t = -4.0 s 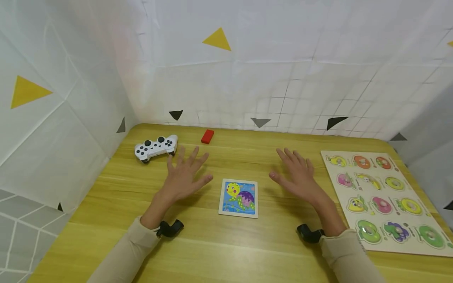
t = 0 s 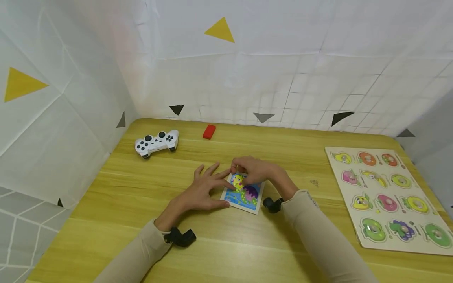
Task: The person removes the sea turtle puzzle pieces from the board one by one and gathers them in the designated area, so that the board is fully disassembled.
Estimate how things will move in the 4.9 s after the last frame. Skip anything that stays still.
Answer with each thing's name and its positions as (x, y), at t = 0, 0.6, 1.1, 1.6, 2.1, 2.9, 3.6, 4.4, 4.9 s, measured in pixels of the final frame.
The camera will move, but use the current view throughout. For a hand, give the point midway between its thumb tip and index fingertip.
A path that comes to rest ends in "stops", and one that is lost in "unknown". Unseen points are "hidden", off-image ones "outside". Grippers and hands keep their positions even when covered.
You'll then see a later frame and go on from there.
yellow and blue turtle face puzzle piece: (237, 179) (236, 178) (238, 174) (253, 164) (254, 162) (252, 156) (249, 152) (248, 149) (248, 148)
right hand: (243, 179) (241, 177) (242, 172) (257, 161) (257, 164) (258, 156) (256, 150) (255, 148) (257, 146)

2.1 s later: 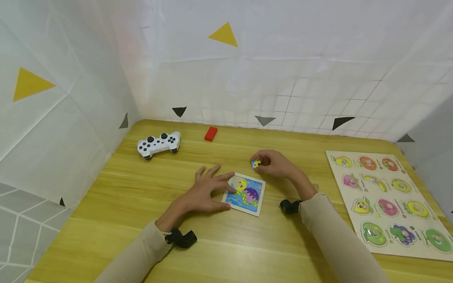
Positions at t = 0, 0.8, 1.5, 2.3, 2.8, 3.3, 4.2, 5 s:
yellow and blue turtle face puzzle piece: (256, 164) (254, 158) (251, 154) (250, 151) stops
right hand: (258, 166) (259, 158) (257, 153) (256, 150) (259, 149) (254, 174) (253, 184) (253, 186)

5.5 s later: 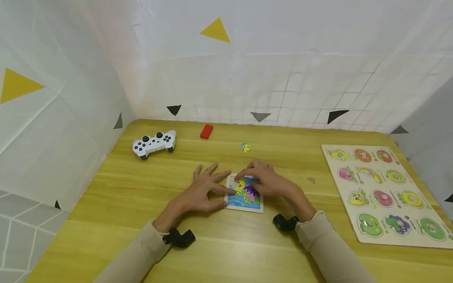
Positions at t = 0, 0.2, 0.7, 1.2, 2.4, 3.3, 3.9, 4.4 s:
yellow and blue edge puzzle piece: (244, 182) (244, 182) (244, 182) (245, 181) (245, 181) (261, 169) (265, 161) (265, 152)
right hand: (249, 182) (249, 182) (246, 183) (247, 182) (248, 181) (266, 170) (270, 163) (270, 152)

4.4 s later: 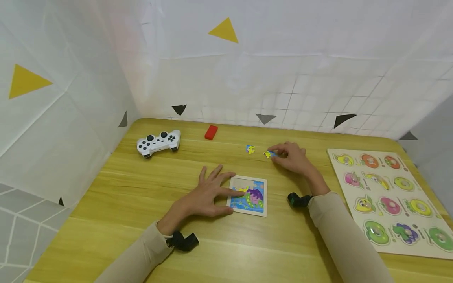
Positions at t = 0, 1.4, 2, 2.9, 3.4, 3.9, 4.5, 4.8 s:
right hand: (275, 154) (272, 149) (274, 153) (262, 191) (262, 192) (262, 192) (263, 187) (262, 186)

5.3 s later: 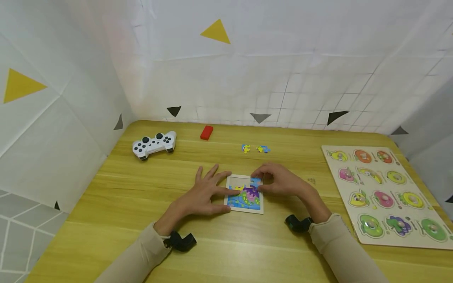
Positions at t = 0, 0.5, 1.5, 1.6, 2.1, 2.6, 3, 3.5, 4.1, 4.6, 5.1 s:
blue and purple corner puzzle piece: (256, 183) (263, 175) (280, 159) (280, 158) (281, 151) stops
right hand: (259, 183) (268, 176) (285, 159) (285, 157) (285, 150) (285, 149) (286, 147) (282, 152) (260, 174) (246, 191) (245, 193)

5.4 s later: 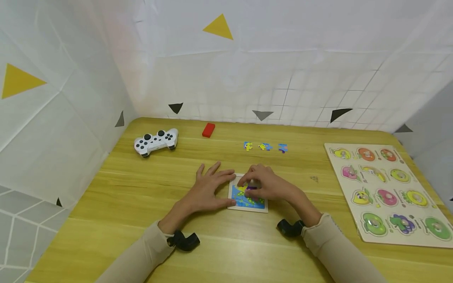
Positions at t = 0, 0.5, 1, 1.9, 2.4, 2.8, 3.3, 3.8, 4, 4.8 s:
blue puzzle piece with yellow patch: (239, 190) (239, 190) (239, 190) (243, 182) (250, 166) (249, 164) (249, 162) stops
right hand: (247, 191) (246, 192) (246, 191) (250, 180) (257, 165) (255, 164) stops

